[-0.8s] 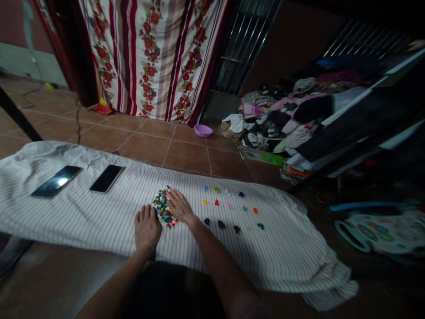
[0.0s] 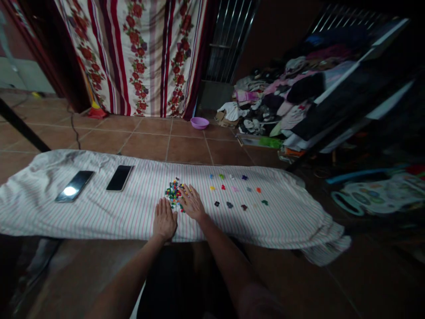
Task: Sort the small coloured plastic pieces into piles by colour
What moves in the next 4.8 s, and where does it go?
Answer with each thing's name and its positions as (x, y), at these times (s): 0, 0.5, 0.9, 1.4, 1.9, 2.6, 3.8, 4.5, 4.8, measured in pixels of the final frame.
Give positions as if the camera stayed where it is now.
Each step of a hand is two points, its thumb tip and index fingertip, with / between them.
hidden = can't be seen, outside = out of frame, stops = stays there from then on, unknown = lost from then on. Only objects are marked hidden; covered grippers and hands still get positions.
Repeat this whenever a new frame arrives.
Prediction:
left hand: (174, 212)/(168, 201) (177, 217)/(176, 203) (177, 218)/(174, 203) (179, 212)/(170, 199) (177, 200)/(176, 191) (185, 189)/(187, 186) (177, 220)/(175, 206) (185, 231)/(186, 216) (187, 226)/(187, 212)
right hand: (180, 199)/(179, 189) (183, 195)/(183, 186) (178, 200)/(178, 188) (178, 203)/(178, 191) (183, 201)/(182, 190) (191, 197)/(187, 190) (191, 213)/(189, 205) (195, 231)/(187, 219) (198, 229)/(188, 218)

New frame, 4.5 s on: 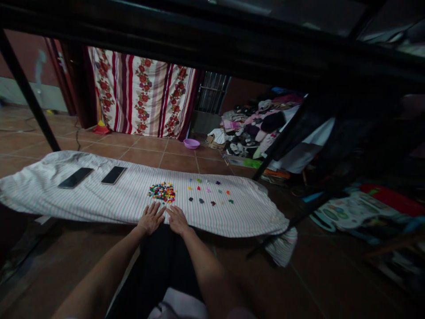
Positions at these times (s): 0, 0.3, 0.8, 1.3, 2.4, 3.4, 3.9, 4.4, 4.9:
small brown plastic piece: hidden hidden hidden hidden hidden hidden (177, 207) (197, 207) (216, 207)
left hand: (162, 217)/(165, 208) (163, 214)/(166, 204) (159, 205)/(162, 197) stops
right hand: (170, 218)/(165, 210) (172, 216)/(165, 208) (170, 201)/(166, 201) (165, 197)/(164, 196) (166, 196)/(165, 195) unknown

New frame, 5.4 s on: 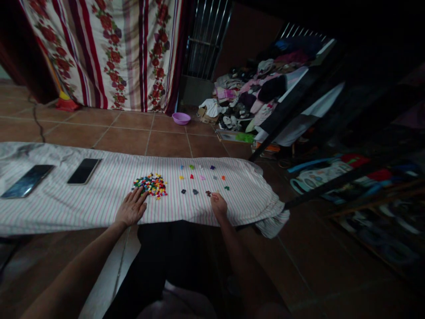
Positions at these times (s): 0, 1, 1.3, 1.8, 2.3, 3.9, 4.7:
small dark plastic piece: hidden hidden hidden hidden hidden (149, 178) (190, 176)
left hand: (144, 204)/(147, 193) (153, 206)/(156, 194) (153, 206)/(156, 193) (151, 204)/(153, 191) (147, 187)/(147, 177) (147, 179)/(147, 182) (189, 177)/(191, 178)
right hand: (213, 197)/(210, 195) (172, 202)/(168, 195) (161, 198)/(158, 187) (157, 196)/(157, 186) stops

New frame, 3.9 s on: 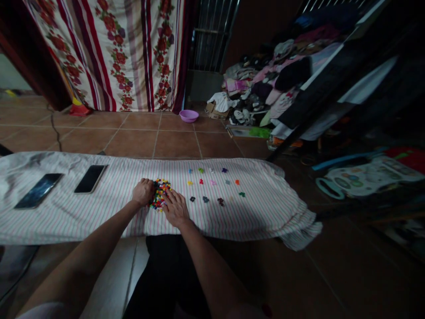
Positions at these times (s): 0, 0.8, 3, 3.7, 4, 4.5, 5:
small dark plastic piece: (154, 184) (198, 182) hidden hidden hidden hidden hidden
left hand: (153, 186)/(153, 189) (198, 184)/(200, 184) (172, 215)/(167, 198) (147, 202)/(148, 193) (140, 203)/(141, 195) stops

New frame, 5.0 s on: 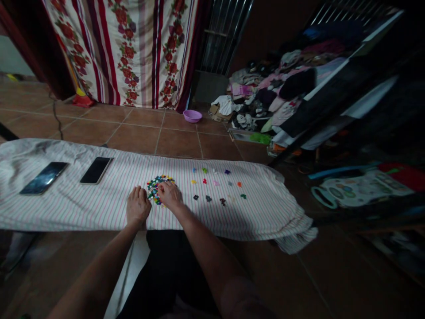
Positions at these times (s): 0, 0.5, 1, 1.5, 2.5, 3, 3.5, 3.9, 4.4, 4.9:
small beige plastic piece: (159, 187) (199, 188) (226, 194) (231, 198) stops
right hand: (160, 189)/(159, 189) (198, 188)/(195, 189) (227, 195)/(223, 194) (233, 202)/(226, 198) (225, 193)/(221, 191) (177, 204)/(172, 202) (171, 202)/(167, 199) (167, 200)/(164, 197) stops

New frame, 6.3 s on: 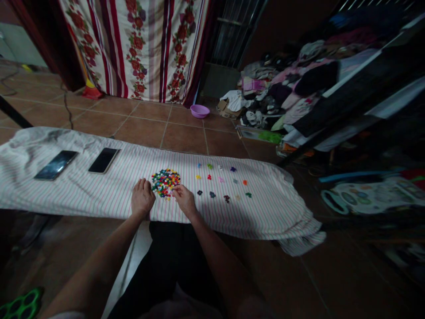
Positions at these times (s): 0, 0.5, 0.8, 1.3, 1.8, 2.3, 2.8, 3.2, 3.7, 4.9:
small brown plastic piece: (173, 191) (182, 195) (190, 195) (207, 197) (216, 199) (216, 199) (216, 199) (216, 201) (196, 195) hidden
right hand: (174, 191)/(173, 190) (183, 198)/(179, 193) (191, 198)/(188, 194) (208, 199)/(206, 196) (216, 201)/(214, 198) (217, 201)/(215, 198) (216, 202)/(215, 198) (217, 202)/(215, 199) (197, 198)/(193, 195) (168, 189)/(165, 187)

